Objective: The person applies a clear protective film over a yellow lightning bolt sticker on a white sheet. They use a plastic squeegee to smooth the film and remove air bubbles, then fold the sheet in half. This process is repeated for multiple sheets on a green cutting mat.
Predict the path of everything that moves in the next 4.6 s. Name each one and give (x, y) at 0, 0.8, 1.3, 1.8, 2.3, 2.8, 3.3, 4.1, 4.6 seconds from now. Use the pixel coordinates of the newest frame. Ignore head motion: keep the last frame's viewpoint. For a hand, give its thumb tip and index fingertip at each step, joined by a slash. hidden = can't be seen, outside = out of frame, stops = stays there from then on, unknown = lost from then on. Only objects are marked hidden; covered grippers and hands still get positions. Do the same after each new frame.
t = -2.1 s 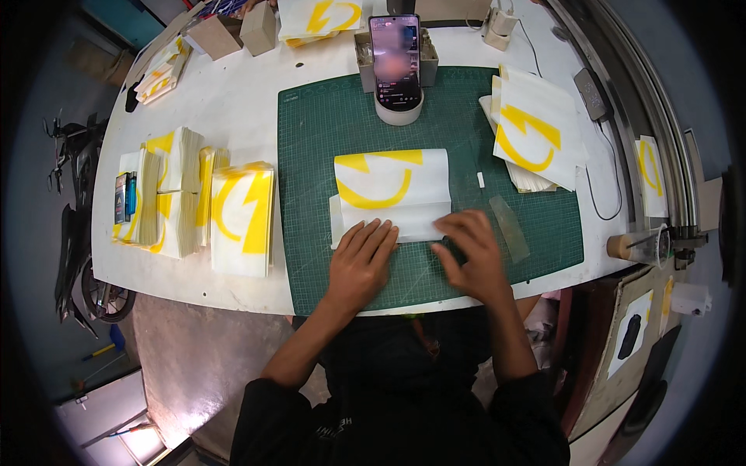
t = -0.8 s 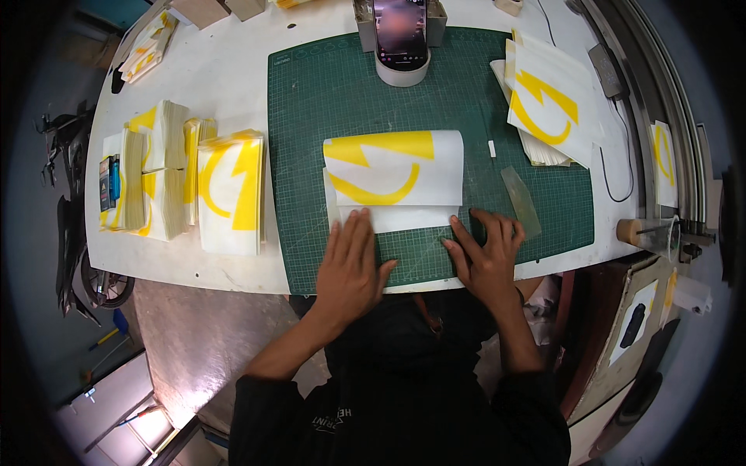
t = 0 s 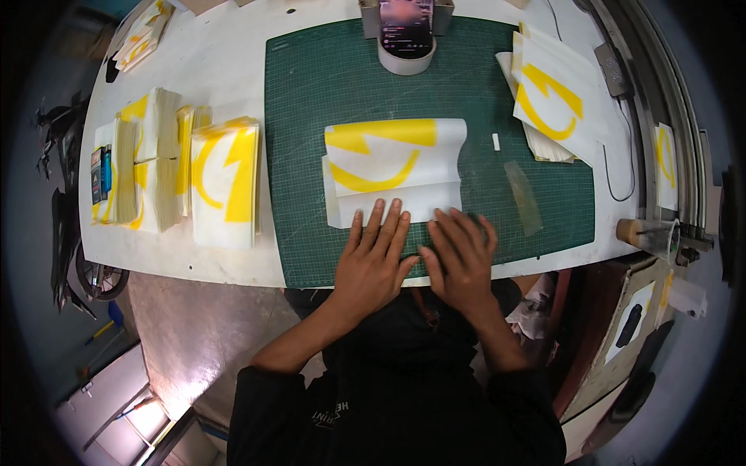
white paper bag with yellow lightning logo: (394, 171) (398, 170) (401, 185) (400, 183) (400, 183) (400, 198) (402, 191) (396, 205) (396, 205)
left hand: (414, 259)/(405, 214) (392, 247)/(381, 206) (380, 239)/(394, 207) (367, 248)/(362, 141) (363, 254)/(359, 137) (384, 233)/(386, 203) (369, 219)/(374, 197) (372, 253)/(377, 232) (372, 254)/(375, 234)
right hand: (424, 251)/(431, 226) (450, 244)/(459, 220) (428, 232)/(421, 198) (434, 240)/(423, 138) (447, 227)/(453, 132) (424, 226)/(417, 206) (439, 212)/(438, 206) (427, 258)/(425, 238) (427, 257)/(426, 238)

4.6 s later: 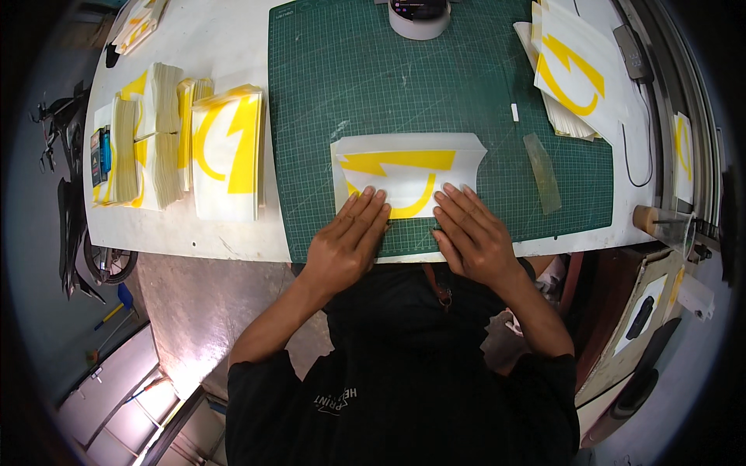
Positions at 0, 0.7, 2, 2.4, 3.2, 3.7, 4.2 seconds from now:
left hand: (381, 228)/(385, 206) (393, 249)/(384, 209) (421, 258)/(405, 201) (421, 238)/(407, 194) (449, 252)/(427, 191) (445, 251)/(429, 195) (409, 203)/(372, 146)
right hand: (440, 232)/(438, 212) (440, 233)/(440, 213) (440, 235)/(439, 212) (423, 232)/(419, 200) (467, 215)/(470, 189) (410, 139)/(422, 135) (412, 141)/(428, 133)

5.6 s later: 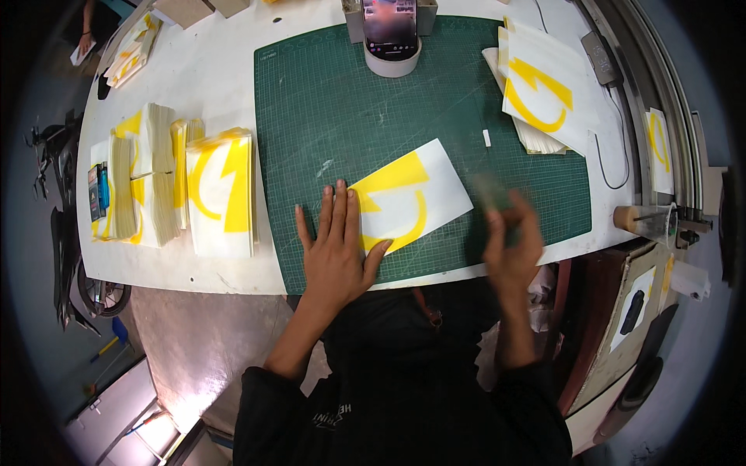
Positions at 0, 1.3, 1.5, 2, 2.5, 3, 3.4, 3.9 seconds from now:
white paper bag with yellow lightning logo: (402, 202) (405, 201) (409, 219) (408, 217) (394, 192) (389, 184) (387, 182) hidden
clear plastic squeegee: (490, 196) (475, 129) (445, 165) (455, 221) (407, 279) (415, 239) (393, 230) (474, 207)
left hand: (385, 242)/(348, 194) (396, 250)/(357, 202) (401, 232)/(379, 192) (411, 208)/(421, 180) (396, 217)/(393, 172) (387, 223)/(389, 176) (385, 253)/(391, 179) unknown
right hand: (492, 213)/(507, 195) (467, 149)/(473, 127) (451, 183)/(457, 154) (444, 248)/(451, 227) (429, 288)/(418, 278) (419, 246)/(407, 229) (403, 240)/(401, 218) (482, 218)/(491, 202)

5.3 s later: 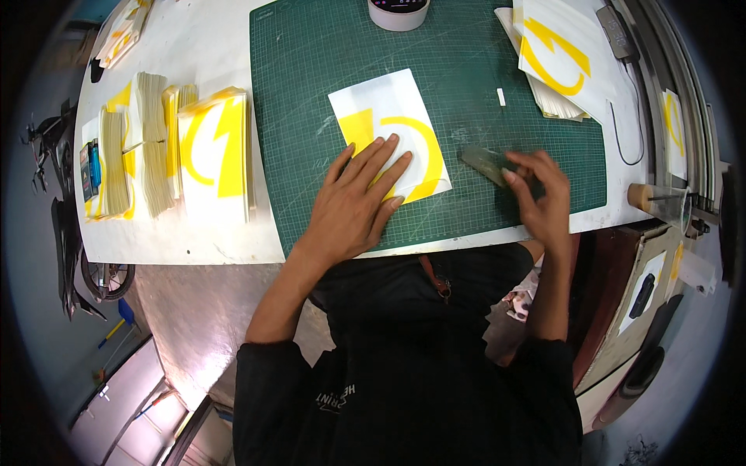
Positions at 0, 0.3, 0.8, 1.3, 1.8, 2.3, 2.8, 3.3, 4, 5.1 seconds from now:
white paper bag with yellow lightning logo: (390, 137) (393, 137) (391, 140) (390, 142) (387, 199) (391, 203) (388, 212) (387, 226) (306, 208) (207, 147)
clear plastic squeegee: (490, 165) (425, 196) (414, 220) (443, 216) (525, 163) stops
left hand: (398, 200)/(405, 154) (398, 201)/(404, 152) (377, 197)/(403, 154) (375, 197)/(401, 153) (409, 233)/(406, 192) (408, 237)/(400, 205) (408, 236)/(401, 201) (287, 199)/(278, 177) (282, 199)/(265, 182) (269, 178)/(219, 139)
right hand: (508, 176)/(506, 157) (442, 216)/(445, 196) (423, 237)/(432, 219) (448, 225)/(457, 210) (443, 202)/(469, 165) (444, 188)/(454, 147) (446, 190)/(452, 145) (451, 193)/(465, 147) (463, 180)/(478, 149) (568, 109)/(566, 89)

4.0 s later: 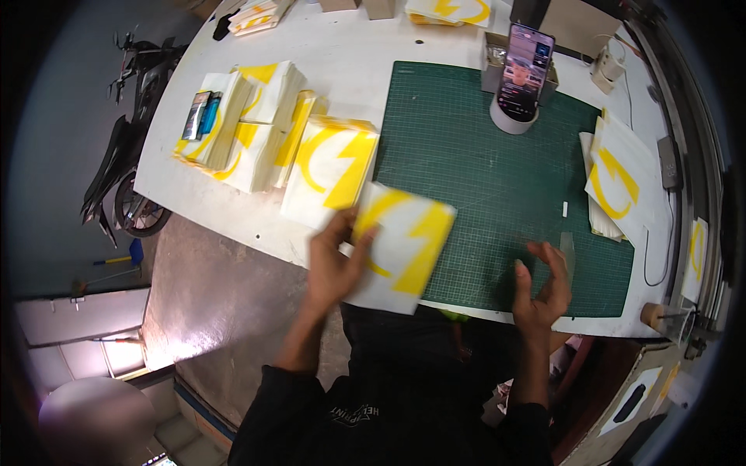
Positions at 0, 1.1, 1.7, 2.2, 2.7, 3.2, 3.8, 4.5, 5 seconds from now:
white paper bag with yellow lightning logo: (397, 247) (329, 162) (319, 174) stops
white paper bag with yellow lightning logo: (620, 178) (623, 177) (496, 241) (472, 241) (483, 265) (472, 262) (464, 271) (468, 249) (471, 233)
left hand: (377, 232)/(367, 212) (368, 210)/(343, 160) (452, 216)/(457, 217) (422, 242)/(427, 217) (435, 247)/(436, 214) (414, 230)/(425, 237) (420, 257)/(427, 236) (428, 238)/(425, 224) (421, 189)/(441, 200)
right hand: (519, 265)/(538, 244) (610, 226)/(613, 209) (489, 301)/(496, 290) (518, 239)/(520, 235) (542, 280)/(545, 277) (529, 291)/(505, 257) (522, 268)/(490, 255) (526, 240)/(502, 235) (512, 291)/(534, 227)

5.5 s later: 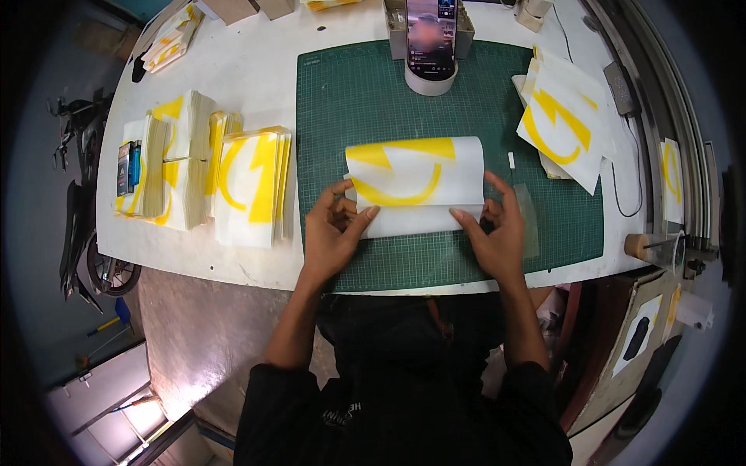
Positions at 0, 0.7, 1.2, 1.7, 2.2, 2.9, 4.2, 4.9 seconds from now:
white paper bag with yellow lightning logo: (415, 188) (409, 177) (406, 184) (406, 187) (406, 187) (399, 191) (400, 200) (409, 203)
left hand: (373, 215)/(355, 188) (386, 235)/(403, 211) (384, 238)/(399, 220) (384, 264)/(383, 224) (384, 262)/(383, 222) (371, 245)/(381, 227) (376, 259)/(368, 160) (393, 244)/(395, 205)
right hand: (456, 212)/(483, 172) (469, 223)/(478, 196) (445, 236)/(444, 226) (446, 250)/(451, 237) (464, 254)/(473, 237) (435, 231)/(434, 209) (396, 235)/(387, 161) (440, 231)/(429, 203)

